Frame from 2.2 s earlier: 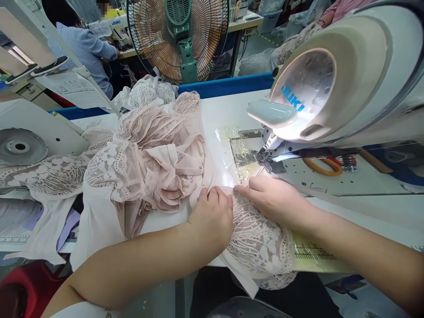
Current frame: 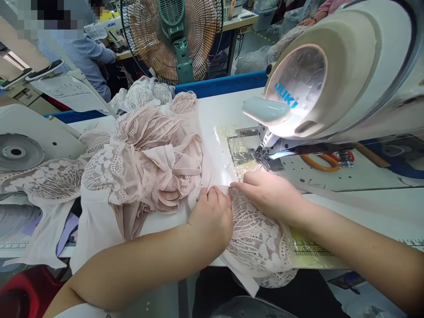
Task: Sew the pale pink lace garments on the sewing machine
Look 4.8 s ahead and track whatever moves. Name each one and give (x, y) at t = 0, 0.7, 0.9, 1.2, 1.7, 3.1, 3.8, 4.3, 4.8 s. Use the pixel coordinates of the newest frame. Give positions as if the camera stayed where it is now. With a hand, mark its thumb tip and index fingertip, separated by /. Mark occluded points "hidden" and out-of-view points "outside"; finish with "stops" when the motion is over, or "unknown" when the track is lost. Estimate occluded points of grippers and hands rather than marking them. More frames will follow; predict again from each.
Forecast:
pale pink lace bra: (256, 237) (252, 232) (256, 238) (257, 239) (255, 233) (253, 236) (265, 247) (252, 217) (256, 224)
small dark metal thread snips: hidden hidden (234, 183) (231, 187) hidden hidden (378, 182) (387, 183) (387, 183)
left hand: (225, 216)/(228, 196) (231, 214)/(228, 198) (241, 217)/(231, 193) (245, 219)/(235, 192) (244, 218)/(235, 192) (243, 219)/(235, 193) (243, 200)/(242, 204) (251, 171)/(244, 174) (247, 180)/(249, 176)
right hand: (246, 187)/(242, 192) (260, 185)/(249, 182) (248, 185)/(249, 188) (243, 186)/(243, 188) (262, 177)/(249, 181) (255, 184)/(244, 185) (380, 186)/(363, 181) (250, 175)/(252, 179) (255, 178)/(244, 170)

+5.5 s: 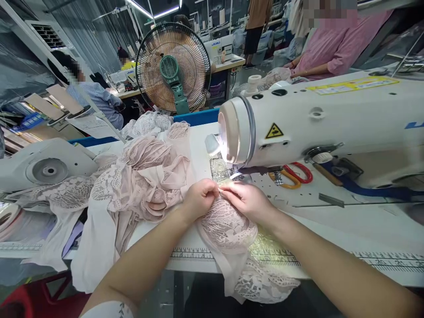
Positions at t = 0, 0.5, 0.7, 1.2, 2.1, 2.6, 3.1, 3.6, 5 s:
pale pink lace bra: (227, 230) (228, 228) (228, 231) (228, 231) (227, 229) (227, 229) (228, 233) (226, 237) (225, 246)
right hand: (224, 191)/(220, 193) (228, 189)/(227, 193) (226, 193)/(226, 199) (227, 190)/(226, 196) (233, 186)/(235, 194) (231, 190)/(223, 191) (228, 193)/(229, 199) (235, 189)/(237, 201) (256, 216)/(256, 207)

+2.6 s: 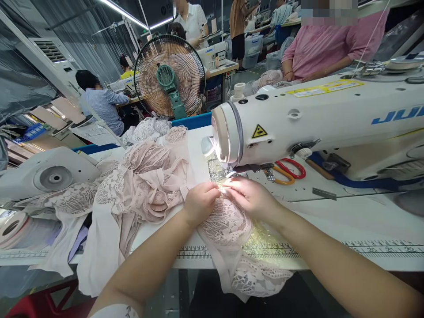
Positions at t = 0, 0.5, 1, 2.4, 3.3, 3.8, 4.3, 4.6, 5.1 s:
pale pink lace bra: (227, 226) (227, 230) (226, 234) (225, 243) (231, 253) (234, 257) (235, 254) (234, 256) (233, 252)
left hand: (212, 192)/(218, 199) (215, 193)/(222, 199) (217, 196)/(219, 195) (217, 188)/(216, 192) (180, 160)/(181, 165) (225, 211)/(225, 212) (218, 206)/(218, 210) (215, 205)/(213, 209) (208, 194)/(209, 198)
right hand: (228, 189)/(221, 190) (226, 191)/(227, 197) (231, 187)/(233, 198) (251, 211)/(251, 203) (225, 217)/(234, 222) (238, 207)/(236, 210) (283, 183)/(277, 186) (272, 185)/(271, 193) (268, 197)/(262, 203)

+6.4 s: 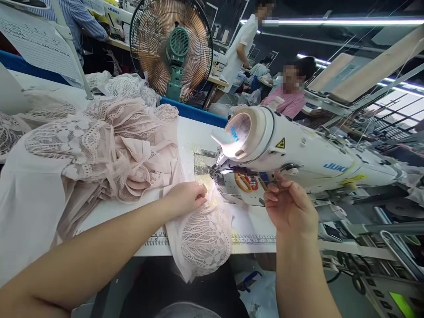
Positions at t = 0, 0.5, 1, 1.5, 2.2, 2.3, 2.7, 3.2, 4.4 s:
left hand: (205, 199)/(202, 202) (205, 199)/(202, 199) (201, 173)/(207, 179) (187, 181)/(189, 166) (193, 200)/(193, 199) (191, 199)/(195, 201) (191, 194)/(192, 201) (195, 198)/(192, 198) (197, 209)/(186, 211)
right hand: (291, 185)/(286, 186) (274, 209)/(265, 216) (240, 203)/(230, 207) (204, 196)/(196, 196) (207, 200)/(205, 195) (208, 202)/(204, 195) (199, 198)/(209, 201) (205, 177)/(208, 189) (200, 145)/(195, 153)

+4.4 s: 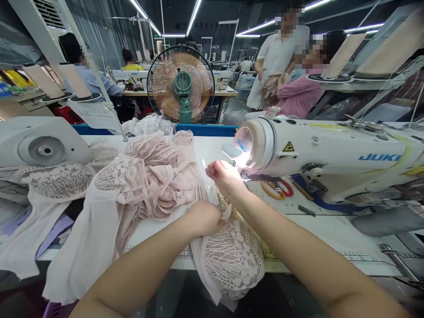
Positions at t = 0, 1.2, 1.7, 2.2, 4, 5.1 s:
pale pink lace bra: (229, 253) (230, 257) (230, 257) (230, 257) (230, 257) (229, 289)
red and orange handled scissors: (274, 187) (274, 187) (272, 184) hidden (297, 199) (295, 196)
left hand: (225, 222)/(214, 225) (207, 169)/(205, 175) (187, 158)/(189, 162) (193, 162)/(194, 166) outside (234, 219)/(227, 202)
right hand: (215, 160)/(212, 169) (256, 219)/(247, 215) (273, 190)/(282, 193) unknown

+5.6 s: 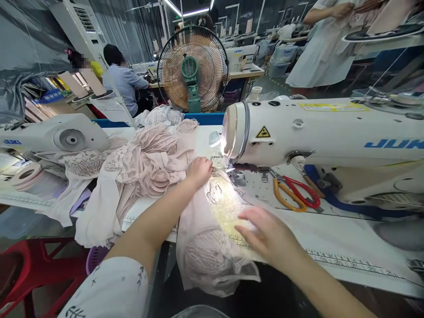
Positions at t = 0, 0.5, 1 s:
pale pink lace bra: (211, 247) (217, 237) (220, 241)
left hand: (212, 168)/(212, 170) (219, 177)/(220, 172) (219, 171)/(217, 172)
right hand: (239, 223)/(239, 221) (246, 195)/(246, 199) (237, 304)/(231, 272)

